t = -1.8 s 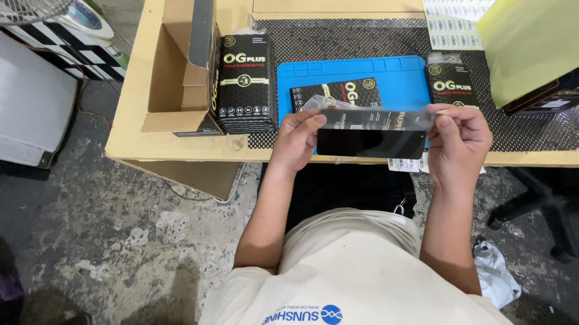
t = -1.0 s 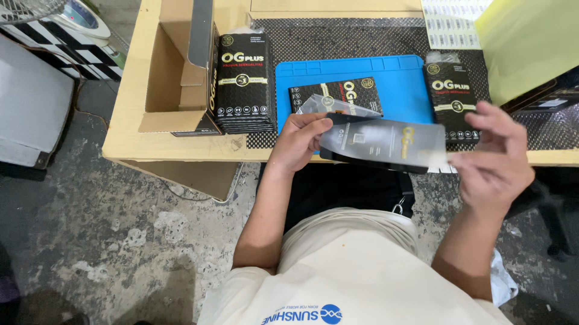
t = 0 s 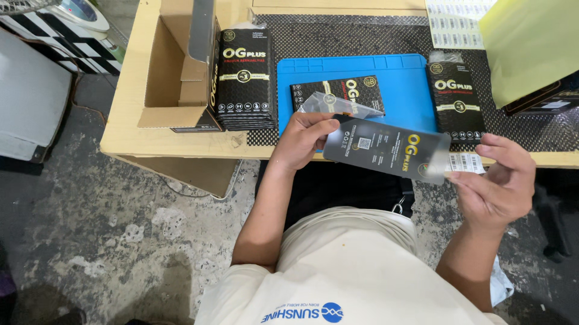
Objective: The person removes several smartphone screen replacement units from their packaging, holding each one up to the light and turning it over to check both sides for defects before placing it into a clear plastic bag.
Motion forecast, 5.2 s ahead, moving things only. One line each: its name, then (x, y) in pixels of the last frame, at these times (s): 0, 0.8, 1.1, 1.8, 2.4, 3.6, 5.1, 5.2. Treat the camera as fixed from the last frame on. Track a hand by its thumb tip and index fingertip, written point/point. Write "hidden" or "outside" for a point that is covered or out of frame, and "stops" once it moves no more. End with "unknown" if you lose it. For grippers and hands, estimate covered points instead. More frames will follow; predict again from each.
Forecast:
phone screen with OG Plus film: (384, 149) (376, 104) (372, 99) (349, 68) (370, 84) (361, 84) (314, 83) (314, 85)
left hand: (338, 122)/(328, 138) (330, 108)/(333, 96) (327, 107)/(330, 91) (326, 111)/(316, 78) (329, 114)/(328, 100) (329, 116)/(328, 96) (299, 103)/(338, 86) (296, 106)/(334, 89)
right hand: (452, 175)/(454, 176) (342, 183)/(345, 117) (358, 166)/(367, 106) (338, 135)/(348, 96) (335, 129)/(340, 121) (345, 131)/(347, 116) (310, 155)/(314, 126) (309, 156)/(312, 128)

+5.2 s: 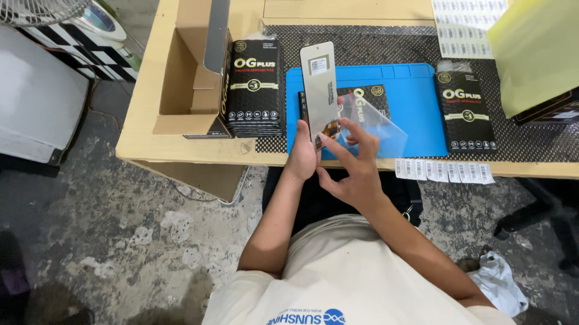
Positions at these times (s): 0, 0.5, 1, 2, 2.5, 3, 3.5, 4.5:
phone screen with OG Plus film: (321, 95) (325, 98) (331, 111) (330, 127) (338, 128) (339, 128) (326, 130) (340, 123)
small white barcode sticker: (487, 172) (487, 172) (487, 172) (487, 172) (487, 172) (487, 174) (460, 180) (345, 129)
left hand: (303, 115)/(341, 99) (304, 122)/(342, 104) (330, 131)/(323, 99) (330, 113)/(331, 125) (337, 106)/(341, 125) (337, 106)/(341, 124) (320, 117)/(325, 120) (336, 113)/(338, 141)
right hand: (316, 164)/(319, 137) (322, 166)/(323, 132) (344, 145)/(342, 114) (502, 224)/(498, 188) (503, 200)/(494, 179) (497, 201)/(490, 184) (475, 195)/(470, 187) (337, 131)/(355, 106)

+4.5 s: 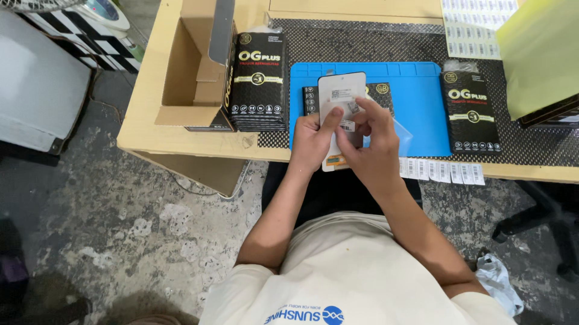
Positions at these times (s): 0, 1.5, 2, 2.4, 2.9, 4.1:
phone screen with OG Plus film: (343, 119) (335, 111) (330, 104) (326, 99) (324, 96) (533, 136)
clear plastic bag: (398, 135) (398, 135) (398, 135) (398, 135) (398, 135) (382, 140)
small white barcode sticker: (347, 125) (338, 110) (328, 105) (325, 101) (323, 98) hidden
left hand: (339, 110)/(340, 138) (331, 105)/(334, 106) (315, 107)/(322, 99) (313, 109)/(320, 93) (309, 111)/(315, 93) (362, 123)/(390, 130)
right hand: (340, 128)/(359, 102) (376, 134)/(391, 101) (342, 159)/(350, 137) (346, 155)/(351, 135) (351, 150)/(362, 122) (494, 150)/(515, 135)

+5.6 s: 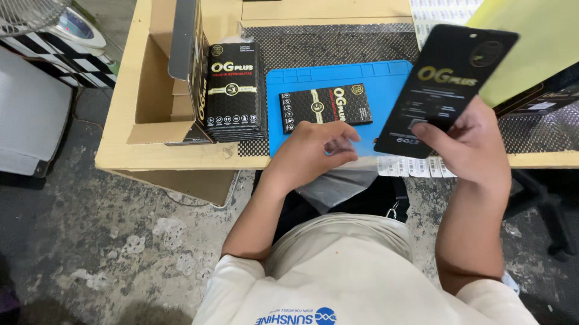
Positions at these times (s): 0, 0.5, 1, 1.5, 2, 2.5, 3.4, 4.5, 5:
phone screen with OG Plus film: (443, 90) (412, 78) (427, 51) (454, 42) (488, 37) (463, 48) (423, 82) (406, 106) (411, 86)
clear plastic bag: (342, 179) (351, 165) (370, 135) (381, 130) (384, 123) (384, 126) (385, 122) (406, 104) (414, 81)
left hand: (356, 158)/(356, 145) (370, 144)/(377, 124) (372, 102)/(379, 80) (372, 111)/(371, 85) (372, 115)/(374, 97) (372, 114)/(370, 96) (366, 106)/(365, 77) (366, 86)/(375, 58) (343, 104)/(349, 100)
right hand: (416, 122)/(418, 113) (394, 111)/(392, 99) (411, 86)/(394, 74) (448, 70)/(433, 55) (475, 62)/(463, 42) (465, 69)/(450, 47) (409, 104)/(414, 68) (447, 74)/(445, 72) (496, 49)/(473, 42)

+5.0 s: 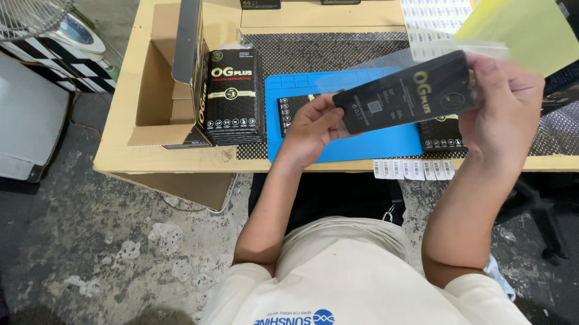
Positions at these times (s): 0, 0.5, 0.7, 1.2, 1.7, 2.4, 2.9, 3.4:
phone screen with OG Plus film: (404, 93) (393, 101) (381, 114) (371, 134) (377, 139) (427, 168) (452, 163) (445, 162)
clear plastic bag: (407, 88) (398, 95) (384, 108) (376, 134) (379, 138) (430, 167) (457, 163) (450, 163)
flat black OG Plus package: (294, 110) (294, 110) (294, 110) (294, 110) (294, 110) (294, 110) (321, 118) (348, 149)
left hand: (340, 110)/(346, 106) (324, 112)/(333, 98) (317, 108)/(322, 86) (314, 105)/(324, 102) (339, 117)/(336, 123) (386, 151)/(391, 124) (354, 139)/(346, 92) (367, 180)/(389, 124)
right hand: (483, 59)/(463, 53) (464, 67)/(459, 57) (448, 89)/(436, 68) (427, 124)/(418, 114) (410, 118)/(428, 130) (459, 162)/(459, 163) (486, 163)/(492, 159) (473, 153)/(472, 149)

